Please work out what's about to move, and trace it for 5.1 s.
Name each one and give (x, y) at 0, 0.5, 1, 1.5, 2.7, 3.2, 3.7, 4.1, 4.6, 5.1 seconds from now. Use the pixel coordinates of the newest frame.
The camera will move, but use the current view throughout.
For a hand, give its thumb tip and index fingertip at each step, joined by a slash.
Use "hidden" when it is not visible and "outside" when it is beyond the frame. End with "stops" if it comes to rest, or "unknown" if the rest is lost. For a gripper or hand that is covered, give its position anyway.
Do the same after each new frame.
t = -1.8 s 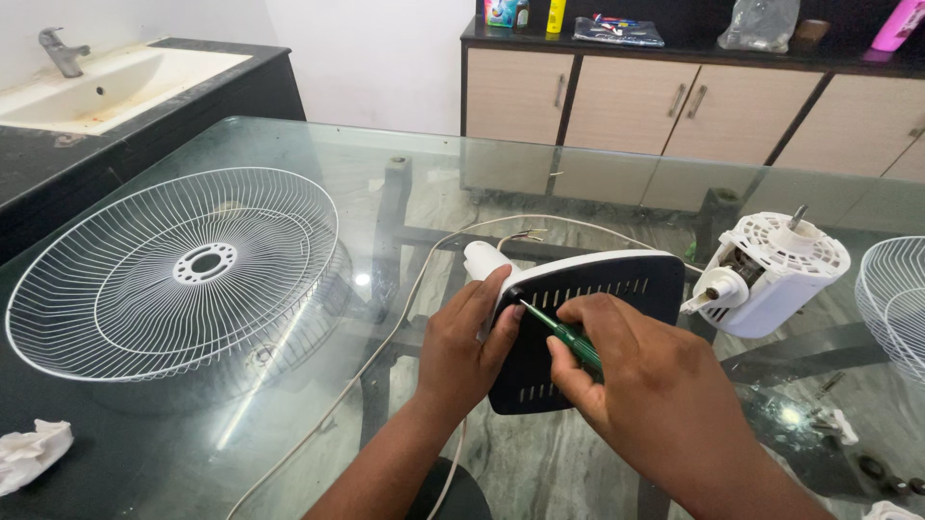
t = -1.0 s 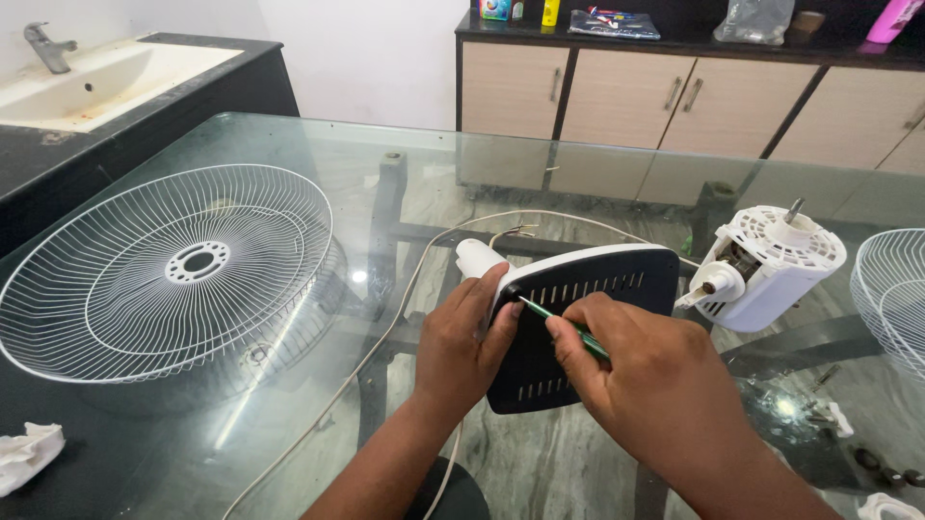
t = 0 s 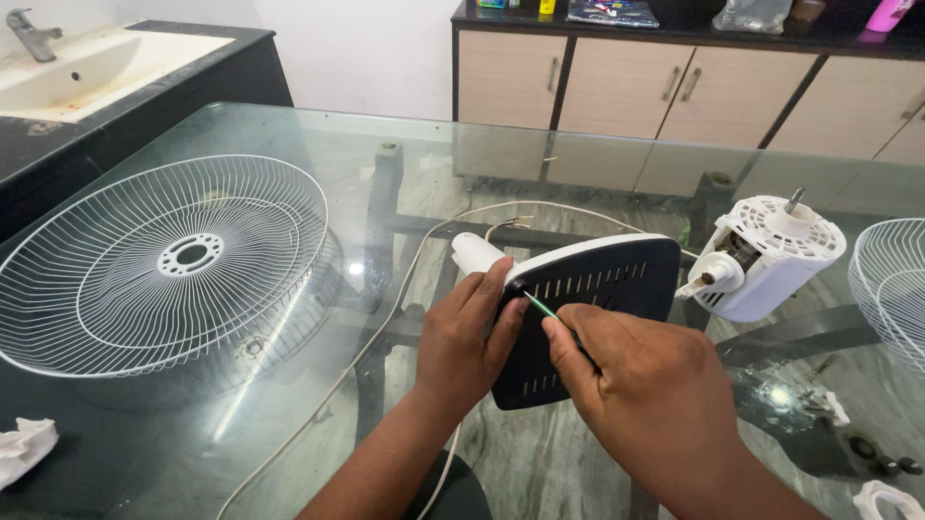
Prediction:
fan base with black vented bottom plate: (581, 309) (581, 310) (583, 311) (579, 312) (584, 327) (592, 325) (592, 325) (592, 325) (592, 325) (582, 315)
green screwdriver: (558, 319) (564, 328) (560, 319) (570, 331) (806, 404) outside hidden hidden hidden hidden
left hand: (522, 304)/(510, 258) (521, 303)/(509, 256) (524, 305)/(510, 260) (518, 304)/(507, 261) (518, 321)/(504, 268) (463, 312)/(489, 275) (536, 348)/(529, 368) (533, 438)/(539, 457) (511, 424)/(473, 443) (520, 397)/(497, 374)
right hand: (549, 335)/(561, 323) (554, 344)/(576, 328) (552, 340)/(563, 314) (549, 334)/(562, 319) (793, 386)/(788, 385) outside (924, 482)/outside (907, 492)/(924, 483) (912, 471)/outside (846, 414)/(835, 412)

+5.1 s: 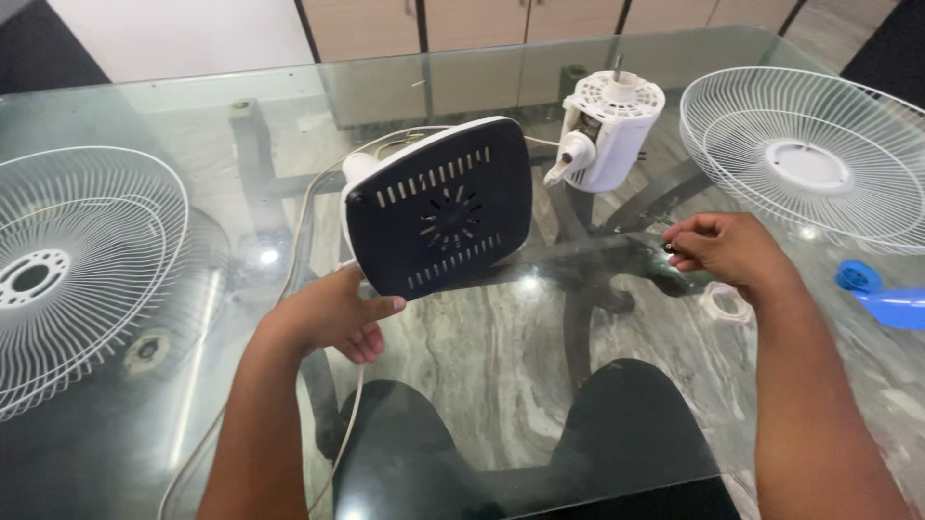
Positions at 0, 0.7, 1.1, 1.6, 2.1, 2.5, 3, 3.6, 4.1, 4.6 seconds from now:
fan base with black vented bottom plate: (439, 209) (436, 206) (451, 192) (475, 178) (472, 165) (489, 176) (493, 182) stops
green screwdriver: hidden (550, 258) (493, 253) (481, 280) (479, 260) (483, 262) (482, 260) (482, 260) (489, 258) (490, 258)
small black rubber foot with screw: (669, 248) (537, 256) (479, 276) (460, 298) (461, 292) (459, 282) (460, 288) stops
left hand: (407, 298)/(388, 288) (390, 244)/(384, 245) (398, 227)/(399, 249) (410, 214)/(420, 251) (407, 214)/(430, 247) (427, 226)/(440, 255) (429, 227)/(447, 249) (431, 227)/(447, 249) (435, 229)/(450, 255) (437, 233)/(451, 253)
right hand: (673, 237)/(667, 238) (551, 250)/(535, 245) (486, 275)/(478, 268) (461, 309)/(461, 295) (462, 302)/(459, 285) (468, 293)/(460, 275) (465, 295)/(464, 281) (467, 295)/(463, 284) (468, 289)/(468, 276) (465, 290)/(472, 280)

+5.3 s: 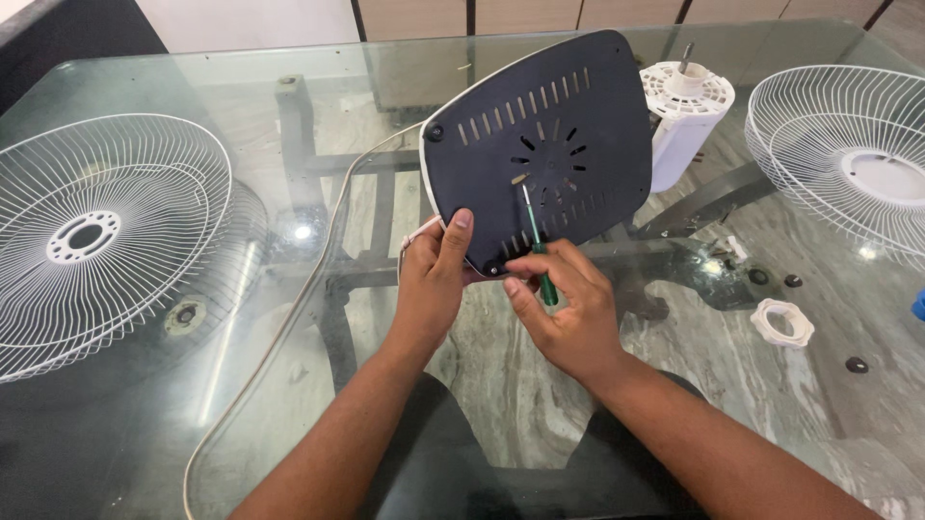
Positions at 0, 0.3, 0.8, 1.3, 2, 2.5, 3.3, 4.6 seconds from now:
fan base with black vented bottom plate: (538, 155) (495, 111) (439, 81) (456, 81) stops
green screwdriver: (539, 251) (540, 247) (524, 104) (506, 172) (491, 173) (493, 179) (454, 208) (471, 184)
small black rubber foot with screw: (493, 269) (463, 241) (449, 216) (461, 219) stops
left hand: (459, 209)/(482, 234) (414, 189)/(450, 192) (416, 192)/(430, 174) (443, 210)/(438, 174) stops
right hand: (509, 283)/(514, 268) (512, 290)/(510, 245) (515, 118)/(495, 95) (485, 178)/(494, 166) (474, 187)/(482, 168) (474, 199)/(479, 177) (461, 235)/(422, 176) (466, 207)/(444, 152)

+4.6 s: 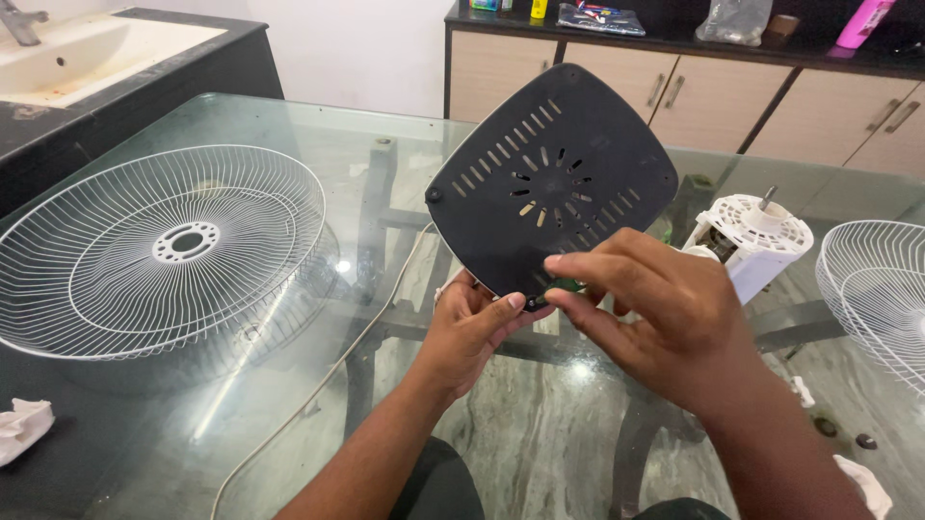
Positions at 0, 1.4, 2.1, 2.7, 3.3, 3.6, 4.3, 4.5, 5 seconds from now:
fan base with black vented bottom plate: (551, 185) (551, 185) (557, 189) (553, 187) (538, 202) (514, 202) (491, 214) (492, 221) (489, 224)
green screwdriver: (561, 285) (552, 288) (556, 285) (561, 302) (528, 317) (527, 315) (505, 313) (509, 322) (512, 332)
small black rubber foot with screw: (532, 303) (531, 304) (531, 303) (532, 303) (503, 320) (498, 314) (473, 314) (471, 318) (467, 319)
left hand: (519, 293)/(514, 259) (521, 294)/(516, 260) (522, 297)/(516, 262) (517, 293)/(513, 258) (507, 274)/(521, 267) (494, 274)/(498, 269) (475, 281)/(476, 273) stops
right hand: (549, 302)/(544, 253) (559, 310)/(549, 268) (542, 309)/(545, 270) (539, 328)/(553, 294) (544, 336)/(550, 315) (543, 337)/(541, 314) (514, 334)/(514, 311) (507, 335)/(506, 312) (501, 340)/(511, 323)

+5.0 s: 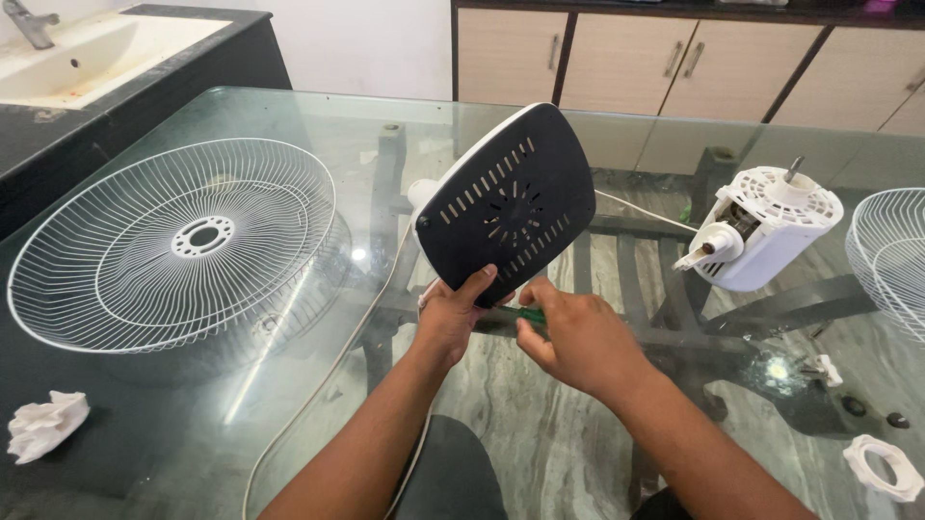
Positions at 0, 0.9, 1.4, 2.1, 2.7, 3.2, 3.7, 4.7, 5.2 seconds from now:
right hand: (520, 323)/(531, 306) (517, 319)/(540, 331) (525, 325)/(535, 314) (514, 322)/(536, 324) (510, 323)/(530, 330) (515, 323)/(537, 329) (526, 325)/(536, 311) (516, 330)/(520, 314) (517, 324)/(525, 314)

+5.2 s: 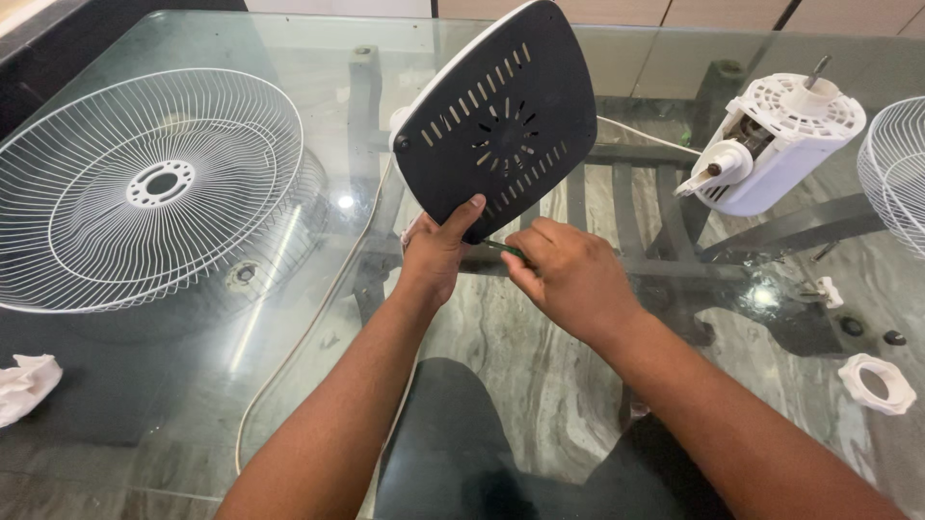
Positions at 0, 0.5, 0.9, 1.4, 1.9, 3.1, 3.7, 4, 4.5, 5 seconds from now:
fan base with black vented bottom plate: (496, 124) (498, 127) (498, 129) (496, 128) (494, 127) (510, 139) (512, 140) (529, 148) (544, 179) (542, 176)
green screwdriver: (513, 253) (504, 253) (514, 257) (509, 257) (498, 252) (500, 254) (522, 261) (653, 186) (668, 190) (675, 171)
small black rubber foot with screw: (474, 238) (473, 239) (471, 239) (470, 238) (469, 238) (475, 243) (474, 242) (482, 246) (478, 259) (468, 248)
left hand: (477, 201)/(477, 197) (475, 200)/(476, 196) (477, 201)/(478, 194) (474, 201)/(471, 196) (474, 200)/(473, 191) (483, 206)/(480, 197) (484, 206)/(483, 196) (494, 213)/(487, 201) (502, 231)/(498, 208) (496, 216)/(492, 209)
right hand: (505, 263)/(514, 251) (497, 260)/(508, 257) (505, 268)/(519, 255) (493, 260)/(515, 263) (496, 265)/(506, 255) (500, 260)/(504, 261) (501, 263)/(508, 264) (625, 190)/(634, 179) (655, 181)/(657, 172) (665, 180)/(661, 178)

